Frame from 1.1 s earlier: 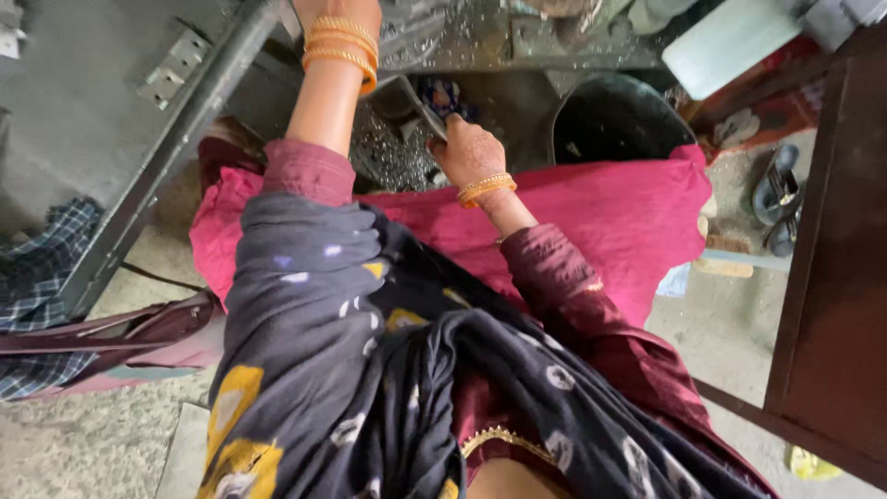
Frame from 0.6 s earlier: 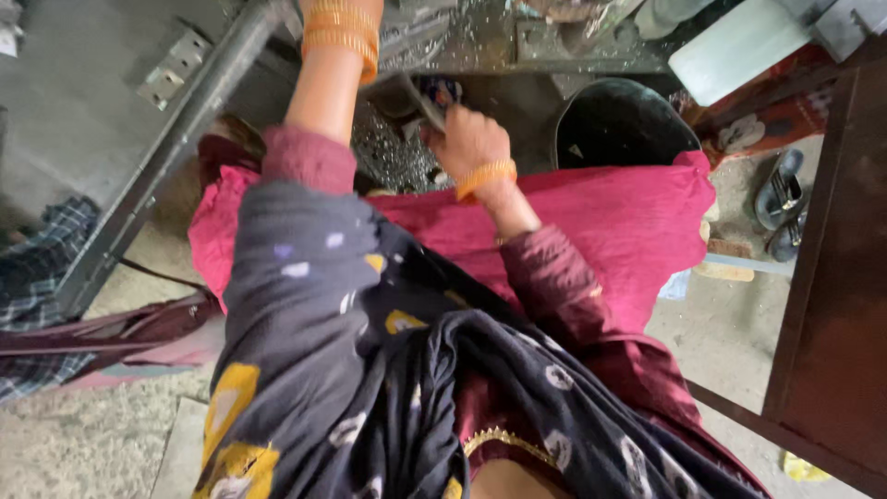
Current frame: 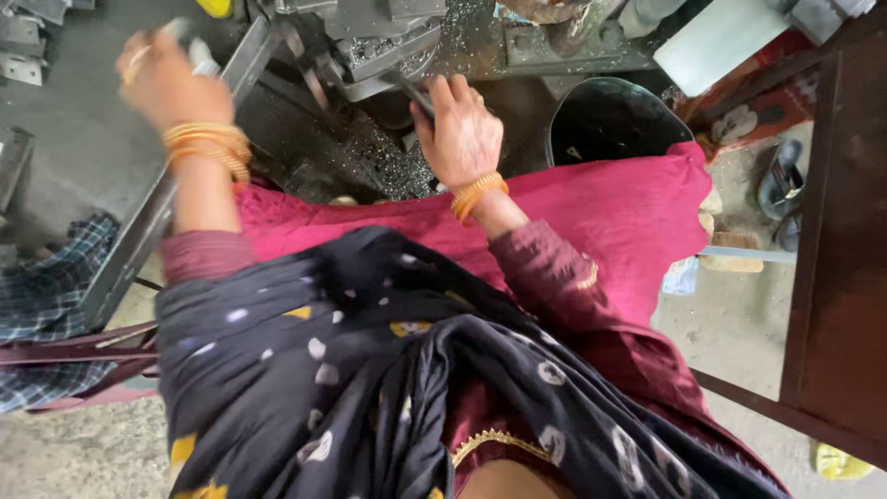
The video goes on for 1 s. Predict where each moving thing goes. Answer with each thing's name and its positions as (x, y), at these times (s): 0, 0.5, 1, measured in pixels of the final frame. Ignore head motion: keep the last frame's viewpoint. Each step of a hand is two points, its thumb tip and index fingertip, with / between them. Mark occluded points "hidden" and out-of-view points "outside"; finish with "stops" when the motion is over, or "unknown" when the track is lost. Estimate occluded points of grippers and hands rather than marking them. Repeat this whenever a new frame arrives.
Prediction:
metal hinge plate with holes: (173, 83) (173, 83) (96, 29)
left hand: (210, 66)/(176, 34) (193, 79)/(145, 31) (169, 34)/(154, 29)
right hand: (422, 110)/(438, 102) (435, 84)/(451, 86) (433, 88)/(449, 85)

